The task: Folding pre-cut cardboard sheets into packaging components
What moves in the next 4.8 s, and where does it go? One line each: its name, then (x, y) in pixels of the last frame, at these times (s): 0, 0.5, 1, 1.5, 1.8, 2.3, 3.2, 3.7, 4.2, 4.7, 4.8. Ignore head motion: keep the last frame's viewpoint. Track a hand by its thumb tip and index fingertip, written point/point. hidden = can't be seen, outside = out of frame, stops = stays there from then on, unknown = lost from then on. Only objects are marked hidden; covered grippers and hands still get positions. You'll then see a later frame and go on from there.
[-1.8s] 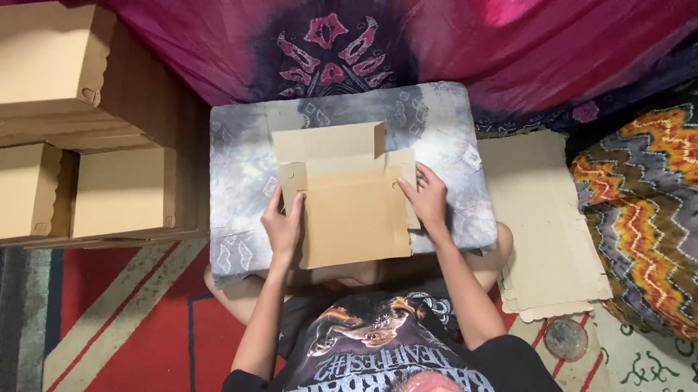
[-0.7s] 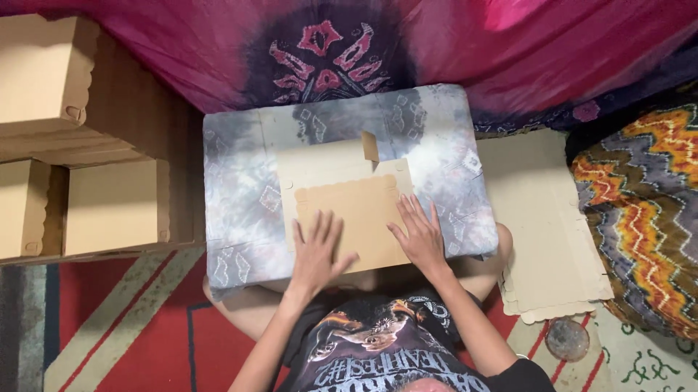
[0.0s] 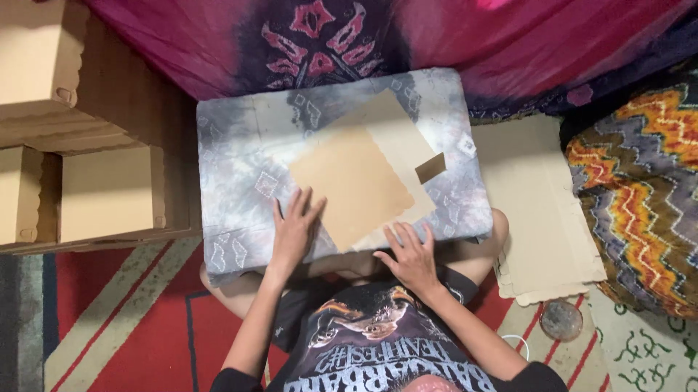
pre-cut cardboard box sheet: (365, 174) (354, 170) (358, 170) (362, 170) (361, 169) (364, 172) (342, 172) (323, 179) stops
left hand: (316, 222)/(325, 200) (361, 235)/(353, 207) (361, 231)/(352, 205) (360, 235)/(339, 197) (361, 237)/(340, 194) (351, 231)/(336, 188) (297, 234)/(291, 222) (307, 248)/(292, 231) (344, 258)/(340, 226) (335, 245)/(338, 223) (332, 234)/(334, 212)
right hand: (373, 253)/(384, 229) (399, 192)/(404, 171) (400, 218)/(410, 208) (372, 215)/(373, 196) (363, 211)/(369, 193) (357, 223)/(361, 205) (358, 223)/(358, 196) (373, 252)/(368, 216) (381, 246)/(370, 218) (381, 248)/(373, 224) (384, 234)/(374, 215)

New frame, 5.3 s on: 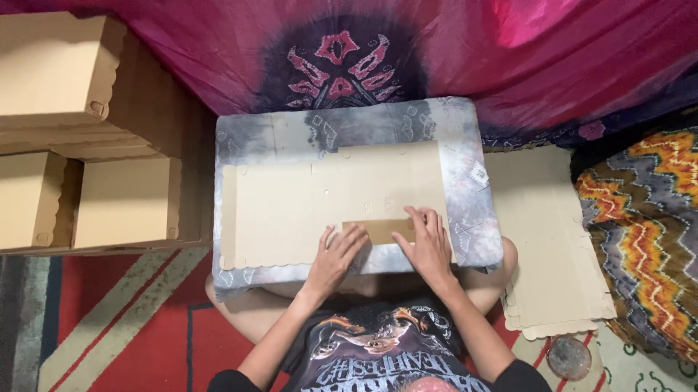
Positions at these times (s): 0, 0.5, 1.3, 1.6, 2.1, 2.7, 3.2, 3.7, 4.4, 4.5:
left hand: (355, 252)/(369, 236) (375, 269)/(377, 238) (379, 273)/(378, 241) (371, 275)/(368, 243) (383, 277)/(376, 236) (341, 274)/(338, 240) (332, 268)/(330, 245) (309, 266)/(303, 240) (301, 238)/(300, 229) (301, 235)/(300, 228)
right hand: (393, 236)/(407, 211) (390, 242)/(389, 234) (382, 258)/(377, 239) (387, 264)/(386, 241) (373, 264)/(372, 239) (397, 257)/(393, 239) (335, 271)/(332, 246) (334, 243)/(332, 229) (334, 256)/(332, 246) (326, 260)/(321, 250)

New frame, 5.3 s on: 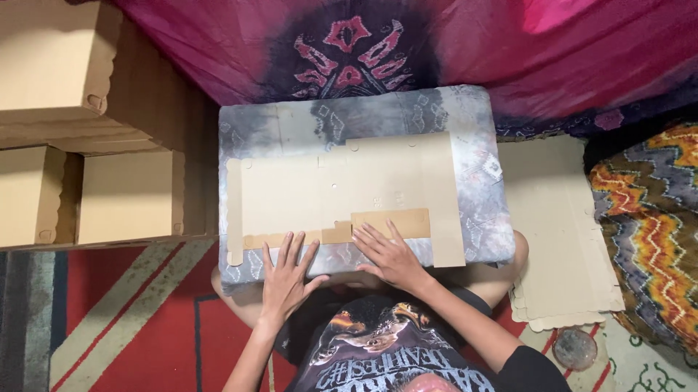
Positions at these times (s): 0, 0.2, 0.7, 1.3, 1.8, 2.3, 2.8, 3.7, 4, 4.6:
left hand: (330, 278)/(319, 242) (338, 280)/(326, 238) (346, 277)/(331, 237) (362, 270)/(349, 232) (394, 273)/(387, 230) (426, 279)/(426, 234) (436, 278)/(438, 238) (412, 274)/(416, 239) (380, 275)/(387, 256) (364, 277)/(360, 237)
right hand: (353, 270)/(350, 239) (352, 272)/(348, 240) (357, 275)/(354, 240) (426, 268)/(417, 242) (451, 261)/(435, 239) (438, 234)/(444, 222) (440, 247)/(439, 236) (416, 257)/(418, 240) (407, 260)/(412, 240) (382, 264)/(387, 237)

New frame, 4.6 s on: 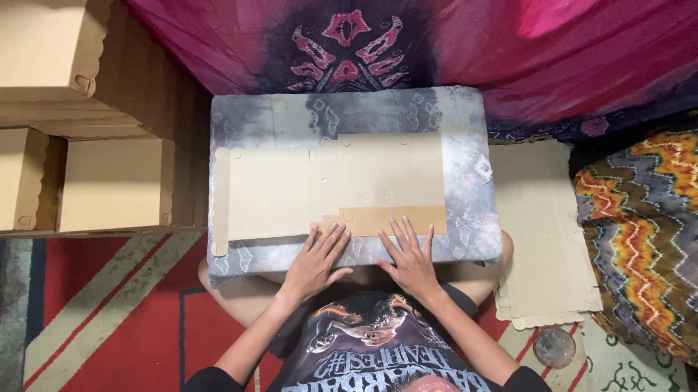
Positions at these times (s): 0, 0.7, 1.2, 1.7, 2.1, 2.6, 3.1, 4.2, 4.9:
left hand: (354, 272)/(351, 232) (343, 271)/(343, 228) (318, 273)/(310, 235) (301, 268)/(291, 235) (280, 267)/(271, 240) (279, 271)/(263, 240) (266, 264)/(251, 242) (267, 249)/(256, 241) (271, 238)/(251, 240)
right hand: (372, 260)/(379, 232) (336, 265)/(336, 233) (320, 264)/(321, 236) (294, 273)/(287, 241) (289, 276)/(284, 239) (274, 277)/(264, 241) (294, 277)/(286, 240) (295, 280)/(273, 242) (298, 279)/(276, 241)

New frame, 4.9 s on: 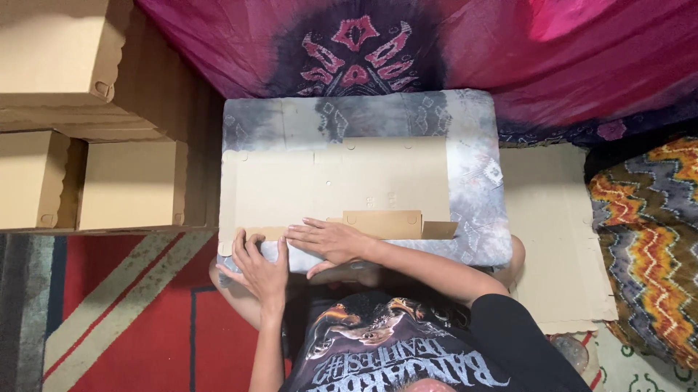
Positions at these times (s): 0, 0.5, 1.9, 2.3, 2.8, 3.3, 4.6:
left hand: (283, 239)/(263, 240) (283, 240)/(263, 240) (301, 272)/(291, 241) (302, 277)/(291, 240) (304, 276)/(292, 239) (304, 276)/(294, 238) (301, 270)/(292, 236)
right hand: (309, 280)/(288, 242) (329, 282)/(308, 241) (312, 282)/(292, 239) (310, 285)/(296, 240) (328, 278)/(320, 242) (301, 273)/(298, 234) (297, 277)/(295, 237)

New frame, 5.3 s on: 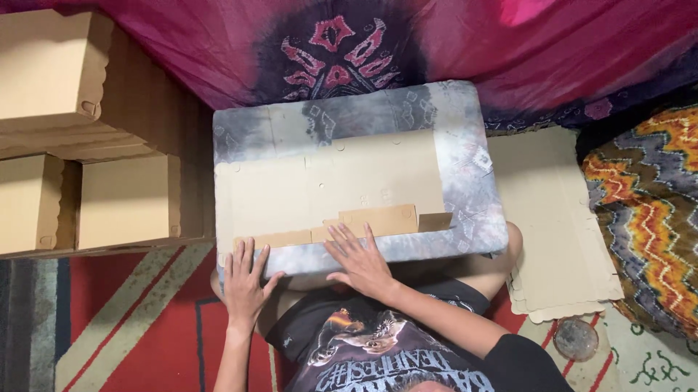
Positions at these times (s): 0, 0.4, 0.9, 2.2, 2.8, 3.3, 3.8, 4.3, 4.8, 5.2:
left hand: (283, 271)/(266, 246) (312, 277)/(291, 242) (351, 274)/(337, 234) (319, 279)/(303, 239) (287, 274)/(269, 240) (279, 272)/(266, 241) (275, 260)/(256, 236) (354, 252)/(340, 220) (352, 236)/(343, 233) (341, 238)/(334, 223)
right hand: (326, 280)/(322, 239) (347, 274)/(349, 235) (392, 272)/(393, 243) (312, 288)/(309, 246) (294, 290)/(288, 247) (298, 283)/(289, 245) (373, 260)/(373, 231) (408, 255)/(411, 242) (429, 250)/(434, 239) (419, 245)/(422, 228)

